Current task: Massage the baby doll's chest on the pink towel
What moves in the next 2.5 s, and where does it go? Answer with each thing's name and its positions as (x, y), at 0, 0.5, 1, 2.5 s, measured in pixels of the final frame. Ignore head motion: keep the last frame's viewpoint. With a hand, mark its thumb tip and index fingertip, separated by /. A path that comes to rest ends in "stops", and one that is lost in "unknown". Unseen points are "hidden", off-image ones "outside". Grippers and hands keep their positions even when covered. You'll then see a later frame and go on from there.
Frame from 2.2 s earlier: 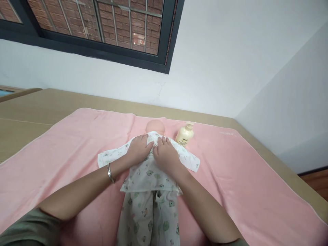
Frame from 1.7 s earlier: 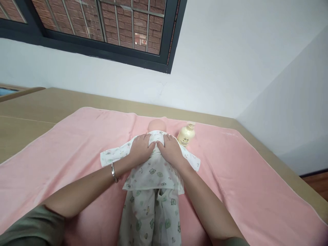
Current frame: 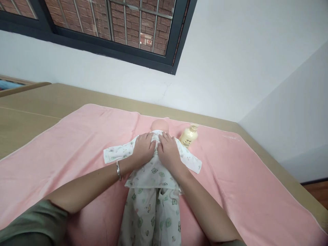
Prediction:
baby doll in white patterned pajamas: (155, 169) (157, 169) (166, 174) (153, 170)
left hand: (154, 140)/(155, 136) (154, 140)/(154, 135) (167, 135)/(171, 140) (161, 125)/(170, 132)
right hand: (161, 142)/(159, 133) (161, 142)/(163, 130) (196, 133)/(190, 117) (182, 138)/(186, 126)

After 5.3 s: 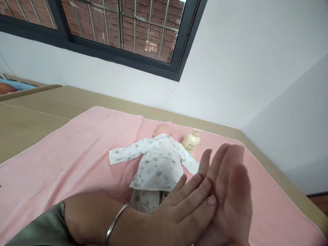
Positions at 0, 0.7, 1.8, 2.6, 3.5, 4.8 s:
left hand: outside/(213, 202) (158, 141)/(162, 136) (161, 146)/(160, 139) (160, 146)/(160, 142) (160, 147)/(159, 142) (160, 146)/(159, 140)
right hand: (167, 204)/(236, 159) (162, 147)/(166, 138) (165, 145)/(171, 137) (167, 146)/(169, 141) (166, 147)/(167, 141) (167, 143)/(169, 138)

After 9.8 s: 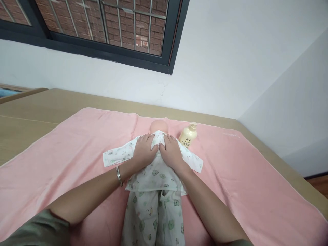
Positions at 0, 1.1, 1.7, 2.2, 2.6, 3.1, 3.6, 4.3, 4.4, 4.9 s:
left hand: (155, 144)/(155, 136) (157, 145)/(156, 138) (156, 143)/(155, 141) (157, 141)/(154, 139) (157, 142)/(155, 141) (154, 141)/(155, 137) (152, 141)/(154, 136) (154, 142)/(155, 137) (159, 146)/(159, 139) (178, 113)/(183, 116)
right hand: (162, 143)/(163, 135) (163, 141)/(163, 136) (161, 143)/(162, 136) (162, 144)/(164, 138) (162, 142)/(163, 134) (163, 141)/(164, 132) (160, 143)/(158, 134) (167, 138)/(164, 128) (173, 134)/(171, 124) (191, 131)/(189, 120)

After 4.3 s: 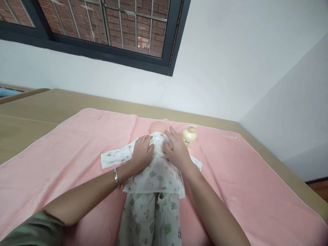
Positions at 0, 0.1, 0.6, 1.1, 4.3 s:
left hand: (152, 145)/(153, 139) (157, 148)/(157, 141) (176, 115)/(182, 118) (170, 119)/(180, 123) (66, 189)/(112, 113)
right hand: (165, 141)/(162, 131) (172, 137)/(170, 126) (189, 133)/(188, 122) (187, 132)/(186, 123) (107, 237)/(98, 201)

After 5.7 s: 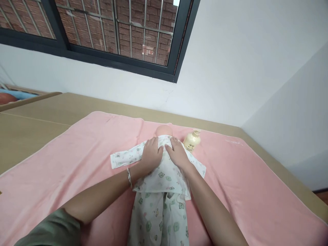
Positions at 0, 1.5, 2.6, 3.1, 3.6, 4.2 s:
right hand: (166, 143)/(171, 136) (167, 149)/(167, 147) (167, 145)/(167, 141) stops

